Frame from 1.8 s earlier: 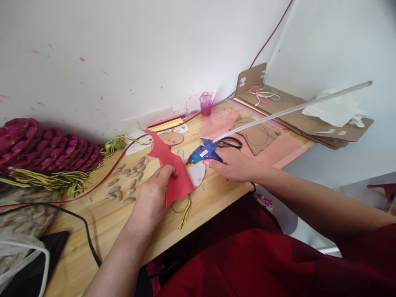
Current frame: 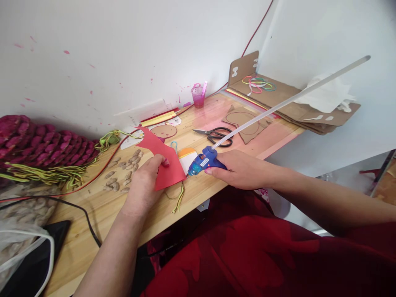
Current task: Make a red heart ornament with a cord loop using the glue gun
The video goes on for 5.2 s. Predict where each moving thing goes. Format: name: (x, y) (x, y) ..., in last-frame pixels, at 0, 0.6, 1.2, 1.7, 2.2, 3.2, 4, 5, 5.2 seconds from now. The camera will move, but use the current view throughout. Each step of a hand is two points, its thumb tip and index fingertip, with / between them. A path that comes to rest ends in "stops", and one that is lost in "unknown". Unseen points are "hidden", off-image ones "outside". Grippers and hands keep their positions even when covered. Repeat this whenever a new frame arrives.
blue hot glue gun: (205, 160) (207, 139) (201, 140) (203, 143) (232, 135) (231, 135) (190, 139) stops
red paper sheet with cutouts: (167, 162) (167, 161) (168, 161) (171, 162) (183, 162) (192, 156) (179, 161) stops
left hand: (164, 177)/(168, 167) (164, 179)/(169, 167) (163, 180)/(169, 168) (170, 176)/(165, 151) (173, 174)/(176, 148) (171, 176)/(184, 155) (176, 188)/(189, 172) (177, 180)/(184, 160) (179, 175)/(183, 154)
right hand: (206, 169)/(217, 172) (205, 145)/(213, 155) (198, 141)/(203, 150) (202, 145)/(208, 154) (237, 137)/(236, 148) (235, 136)/(231, 148) (189, 139)/(186, 143) (190, 140)/(188, 143) (190, 139)/(190, 145)

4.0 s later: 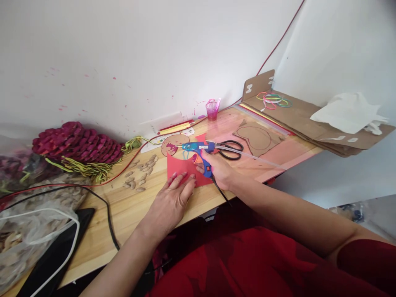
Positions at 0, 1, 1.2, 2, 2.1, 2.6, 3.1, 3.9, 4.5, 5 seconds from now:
blue hot glue gun: (200, 149) (201, 149) (201, 148) (201, 149) (201, 148) (224, 142) (216, 134) (212, 150) stops
red paper sheet with cutouts: (188, 169) (188, 168) (188, 169) (186, 169) (186, 169) (199, 166) (189, 168) (183, 168) stops
left hand: (183, 194)/(196, 180) (185, 186)/(193, 168) (187, 182)/(192, 162) (193, 207)/(198, 186) (194, 214)/(201, 195) (188, 177)/(193, 172) (190, 176)/(200, 157) (179, 176)/(182, 174) stops
right hand: (199, 150)/(196, 153) (200, 150)/(198, 153) (200, 150)/(199, 155) (200, 150)/(198, 153) (201, 149)/(199, 152) (225, 144)/(224, 143) (223, 137)/(205, 146) (208, 158)/(214, 165) (208, 158)/(214, 163) (210, 157)/(217, 164)

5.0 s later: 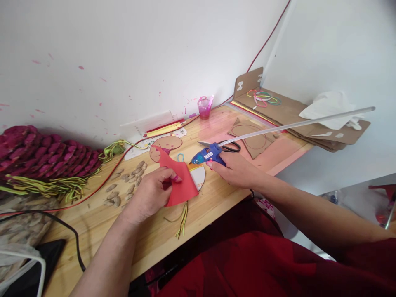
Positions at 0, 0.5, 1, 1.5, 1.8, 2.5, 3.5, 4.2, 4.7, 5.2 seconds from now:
blue hot glue gun: (209, 154) (210, 156) (209, 154) (210, 157) (212, 161) (218, 174) (254, 145) (246, 137) (207, 146) (206, 146)
red paper sheet with cutouts: (179, 176) (179, 176) (179, 176) (179, 175) (178, 176) (179, 177) (191, 176) (199, 170) (196, 176) (190, 175)
left hand: (176, 186)/(178, 184) (178, 185)/(179, 183) (174, 186)/(179, 183) (175, 186)/(179, 183) (174, 188)/(178, 182) (183, 189)/(179, 183) (187, 185)/(170, 148) (189, 184)/(192, 170) (191, 185)/(193, 165) (190, 207)/(205, 188)
right hand: (209, 162)/(216, 169) (210, 164)/(214, 168) (210, 161)/(215, 167) (211, 165)/(218, 170) (212, 169)/(217, 173) (219, 183)/(227, 186) (256, 146)/(253, 160) (249, 140)/(243, 155) (206, 148)/(199, 149) unknown

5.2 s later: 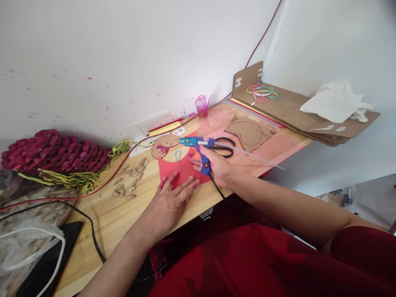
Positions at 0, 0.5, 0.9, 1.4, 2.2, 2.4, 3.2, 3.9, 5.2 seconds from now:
blue hot glue gun: (199, 143) (198, 143) (199, 145) (199, 145) (213, 136) (217, 130) (210, 142) (206, 148) (206, 149)
red paper sheet with cutouts: (184, 170) (184, 170) (185, 168) (187, 169) (194, 165) (193, 165) (180, 167) stops
left hand: (184, 198)/(198, 181) (181, 200)/(195, 180) (186, 185)/(191, 168) (195, 180)/(192, 159) (185, 173)/(190, 173) (182, 169)/(192, 162) (176, 170)/(185, 170) (177, 172)/(185, 171) (180, 174)/(185, 171)

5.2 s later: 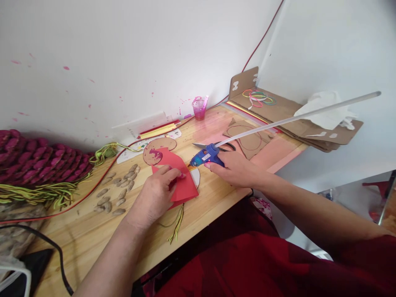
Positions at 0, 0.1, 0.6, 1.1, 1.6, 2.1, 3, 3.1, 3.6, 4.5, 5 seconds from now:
blue hot glue gun: (207, 155) (207, 156) (211, 162) (215, 169) (223, 175) (234, 144) (229, 146) (230, 146) (229, 148) stops
red paper sheet with cutouts: (178, 177) (178, 177) (177, 176) (178, 176) (182, 179) (193, 170) (190, 173) (191, 173) stops
left hand: (179, 183)/(184, 180) (179, 183)/(184, 180) (182, 184)/(184, 181) (181, 186)/(183, 181) (183, 182)/(184, 169) (187, 182)/(191, 171) (199, 203)/(206, 186) (194, 199)/(203, 187) (187, 186)/(195, 171) (197, 191)/(196, 171) (198, 203)/(202, 185)
right hand: (206, 163)/(211, 164) (207, 164)/(215, 167) (211, 170)/(219, 174) (215, 178)/(227, 182) (225, 183)/(235, 190) (237, 148)/(226, 149) (230, 149)/(223, 146) (230, 148)/(222, 148) (230, 149)/(225, 146) (229, 150)/(225, 147) (229, 152)/(226, 147)

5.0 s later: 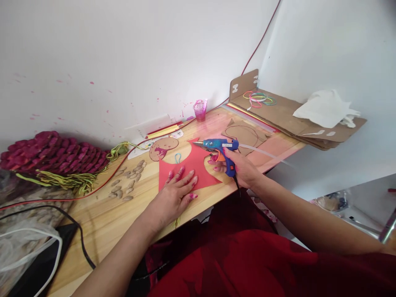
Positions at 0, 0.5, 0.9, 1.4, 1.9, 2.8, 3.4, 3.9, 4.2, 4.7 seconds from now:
blue hot glue gun: (222, 147) (220, 147) (216, 145) (215, 144) (202, 146) (191, 150) (197, 156) (193, 157) stops
red paper sheet with cutouts: (191, 169) (191, 168) (193, 166) (191, 167) (180, 177) (169, 179) (167, 174) stops
cardboard heart with cord loop and tassel: hidden hidden hidden hidden (171, 188) (169, 189) (181, 178) stops
left hand: (194, 194)/(199, 179) (188, 188)/(194, 177) (194, 182)/(194, 163) (189, 184)/(187, 165) (174, 195)/(172, 177) (166, 180)/(175, 172) (168, 182)/(173, 180) stops
right hand: (221, 149)/(221, 145) (218, 149)/(221, 143) (214, 146)/(217, 143) (215, 146)/(213, 146) (205, 148)/(198, 154) (197, 152)/(180, 164) (196, 163)/(202, 170) stops

